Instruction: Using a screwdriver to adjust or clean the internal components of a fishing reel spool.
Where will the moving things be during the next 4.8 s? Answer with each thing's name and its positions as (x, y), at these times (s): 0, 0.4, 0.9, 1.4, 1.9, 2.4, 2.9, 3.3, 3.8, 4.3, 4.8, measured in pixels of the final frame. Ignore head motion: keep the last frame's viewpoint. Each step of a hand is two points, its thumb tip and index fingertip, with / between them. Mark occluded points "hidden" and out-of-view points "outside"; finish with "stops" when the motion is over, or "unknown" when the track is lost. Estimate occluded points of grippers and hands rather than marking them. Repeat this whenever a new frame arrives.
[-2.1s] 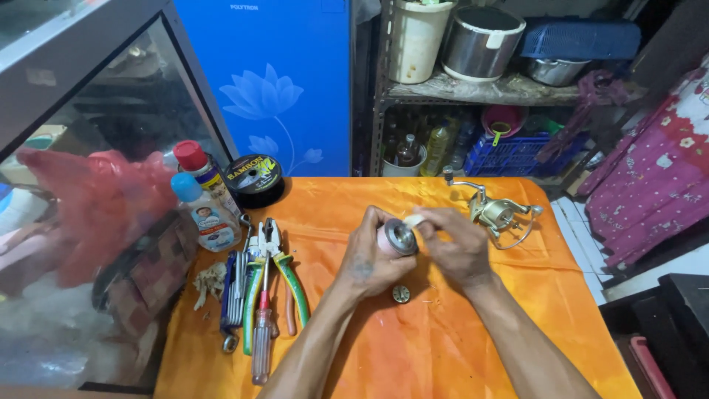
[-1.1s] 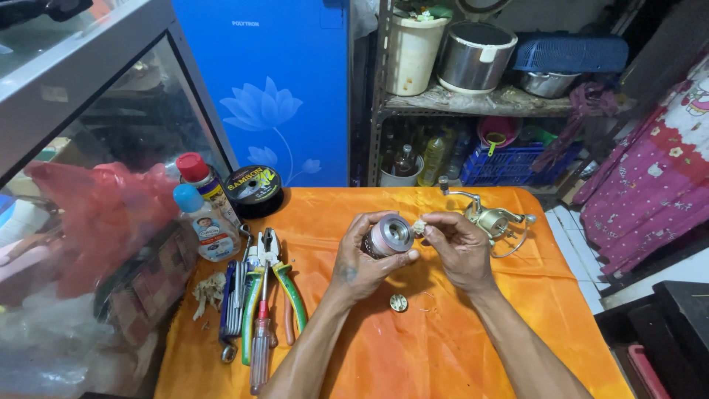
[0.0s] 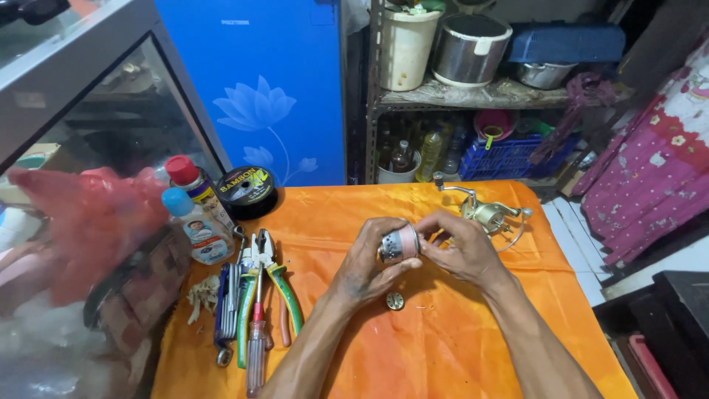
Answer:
silver reel spool with pink line: (400, 244) (392, 247) (387, 246) (389, 247) (381, 236) (393, 251) (395, 246) (391, 241) (371, 235) (382, 239) (389, 246)
small off-white cloth wad: (409, 236) (413, 242) (403, 243) (404, 232) (410, 226) (414, 245) (417, 235) (420, 227) (424, 216) (391, 231) (406, 241)
left hand: (418, 264)/(405, 223) (389, 240)/(396, 228) (380, 221)/(393, 238) (374, 223)/(396, 223) (360, 214)/(400, 241) (382, 227)/(393, 246) (396, 247)/(393, 228) (381, 226)/(384, 232) (347, 217)/(386, 240) (360, 218)/(391, 236) (380, 227)/(389, 238)
right hand: (418, 243)/(413, 228) (404, 250)/(395, 228) (400, 248)/(393, 230) (408, 233)/(407, 220) (410, 230)/(417, 216) (406, 250)/(391, 223) (407, 248)/(393, 226) (408, 238)/(392, 223) (428, 216)/(424, 197) (400, 242)/(395, 229) (404, 250)/(405, 225)

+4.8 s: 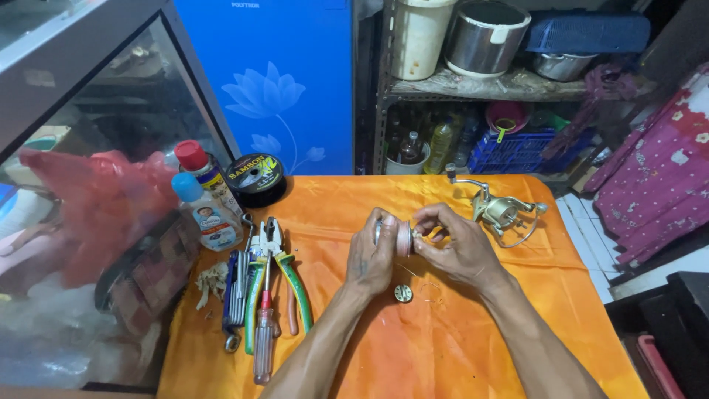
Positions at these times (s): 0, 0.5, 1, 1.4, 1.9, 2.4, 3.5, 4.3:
silver reel spool with pink line: (400, 238) (399, 243) (398, 238) (396, 242) (404, 230) (398, 234) (399, 240) (393, 251)
small off-white cloth wad: (417, 234) (418, 228) (420, 221) (414, 234) (429, 225) (414, 229) (419, 235) (403, 244)
left hand: (391, 218)/(399, 230) (391, 217)/(394, 242) (382, 208)/(415, 244) (387, 212)/(414, 245) (421, 260)/(394, 192) (390, 219)/(398, 223) (387, 218)/(398, 233) (389, 222)/(398, 250)
right hand: (415, 243)/(416, 217) (411, 241)/(399, 222) (422, 221)/(409, 198) (408, 238)/(400, 210) (422, 231)/(408, 208) (417, 233)/(402, 212) (411, 235)/(394, 210) (405, 249)/(390, 229)

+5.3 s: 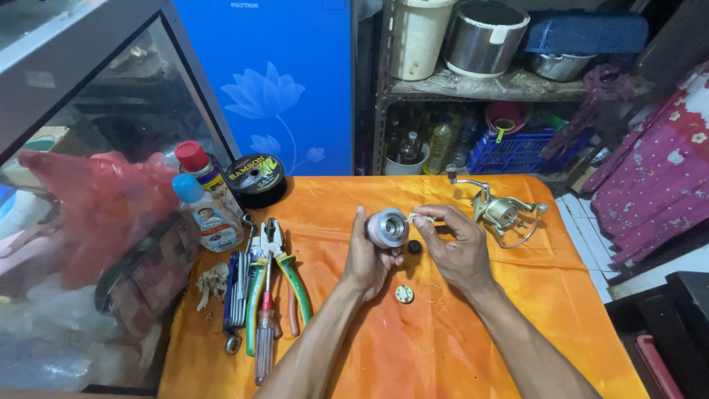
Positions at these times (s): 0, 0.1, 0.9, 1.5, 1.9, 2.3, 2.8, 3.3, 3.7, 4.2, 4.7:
silver reel spool with pink line: (387, 228) (386, 227) (398, 242) (389, 231) (382, 229) (379, 229) (385, 232) (381, 230) (371, 227) (385, 229) (378, 227)
left hand: (362, 208)/(393, 220) (362, 208)/(391, 222) (390, 216)/(397, 250) (371, 205)/(415, 233) (366, 209)/(412, 222) (363, 212)/(408, 220) (370, 212)/(413, 225) (369, 214)/(408, 229) (354, 207)/(395, 221) (367, 209)/(396, 219) (357, 214)/(388, 225)
right hand: (416, 219)/(415, 210) (417, 218)/(418, 207) (413, 240)/(403, 219) (423, 218)/(416, 196) (423, 218)/(424, 202) (429, 223)/(425, 212) (424, 220)/(430, 205) (420, 226)/(422, 216) (412, 232)/(415, 220) (405, 237)/(402, 232) (388, 256)/(392, 231)

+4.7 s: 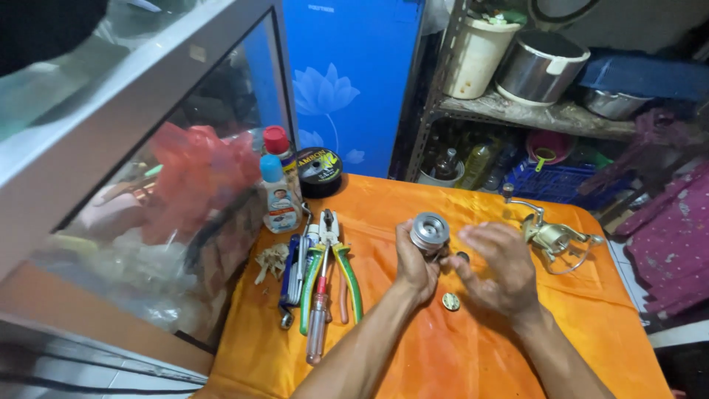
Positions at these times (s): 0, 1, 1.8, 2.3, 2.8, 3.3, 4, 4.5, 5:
silver reel spool with pink line: (430, 233) (433, 237) (436, 241) (441, 245) stops
screwdriver with clear and red handle: (320, 299) (317, 307) (508, 237) (497, 251) (494, 254) (526, 241) (545, 228) (537, 224) (533, 224)
left hand: (411, 218)/(439, 232) (433, 219)/(453, 232) (424, 227)/(454, 241) (425, 222)/(442, 237) (432, 224)/(446, 234) (437, 229)/(466, 245) (431, 227)/(474, 231) (423, 226)/(462, 224) (428, 224)/(466, 228)
right hand: (451, 260)/(461, 236) (333, 290)/(324, 286) (470, 235)/(479, 227) (454, 245)/(469, 237) (454, 248)/(469, 241) (479, 236)/(491, 232) (501, 223)/(509, 221) (492, 222)/(503, 220) (489, 225)/(502, 222)

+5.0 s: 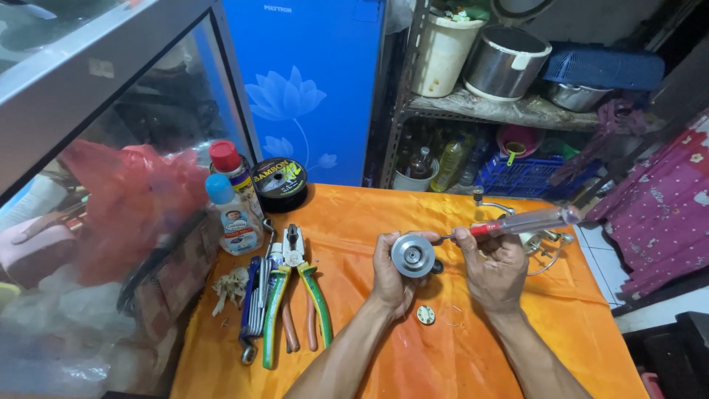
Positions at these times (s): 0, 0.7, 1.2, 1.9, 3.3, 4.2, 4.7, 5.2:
screwdriver with clear and red handle: (503, 226) (499, 271) (488, 278) (487, 267) (495, 281) (482, 281) (489, 276) (490, 286)
left hand: (398, 232)/(436, 233) (398, 234)/(434, 235) (404, 237)/(437, 243) (402, 238)/(433, 247) (399, 237)/(435, 246) (400, 236)/(422, 243) (400, 236)/(426, 239) (399, 235)/(428, 242)
right hand: (459, 229)/(472, 226) (450, 259)/(472, 254) (442, 263)/(451, 259) (444, 262)/(467, 260) (439, 265)/(456, 261) (437, 255)/(453, 258) (440, 256)/(445, 254) (435, 268)/(443, 265)

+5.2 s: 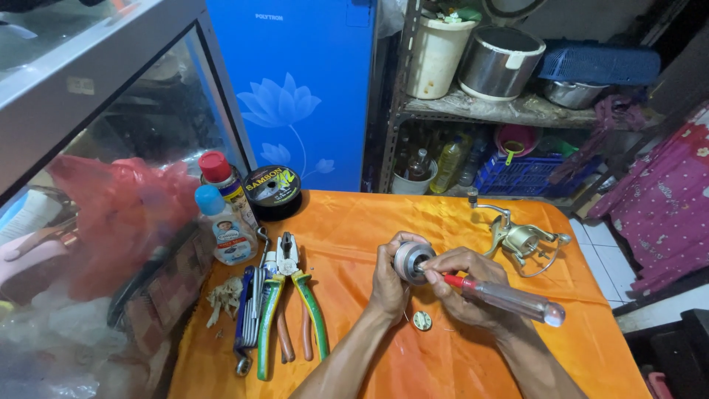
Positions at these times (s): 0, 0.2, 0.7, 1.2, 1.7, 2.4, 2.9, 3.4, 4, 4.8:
silver reel spool with pink line: (414, 262) (416, 264) (409, 267) (412, 273) (414, 272) (417, 273) (412, 269) (402, 263) (396, 251) (407, 260)
screwdriver with clear and red handle: (484, 290) (484, 297) (520, 295) (515, 307) (485, 318) (490, 312) (488, 297) (512, 268) (492, 289) (469, 307)
left hand: (393, 241)/(422, 247) (398, 242)/(427, 248) (397, 241)/(431, 253) (398, 245)/(431, 258) (399, 245)/(430, 257) (401, 244)/(431, 258) (395, 244)/(426, 254) (385, 243)/(427, 238) (381, 240)/(415, 234) (384, 241)/(413, 244)
right hand: (429, 274)/(437, 270) (433, 279)/(438, 275) (474, 270)/(481, 258) (474, 298)/(463, 282) (441, 293)/(440, 297) (447, 291)/(450, 300) (443, 285)/(441, 295) (475, 250)/(469, 257) (459, 261)/(455, 263) (436, 276)/(433, 278)

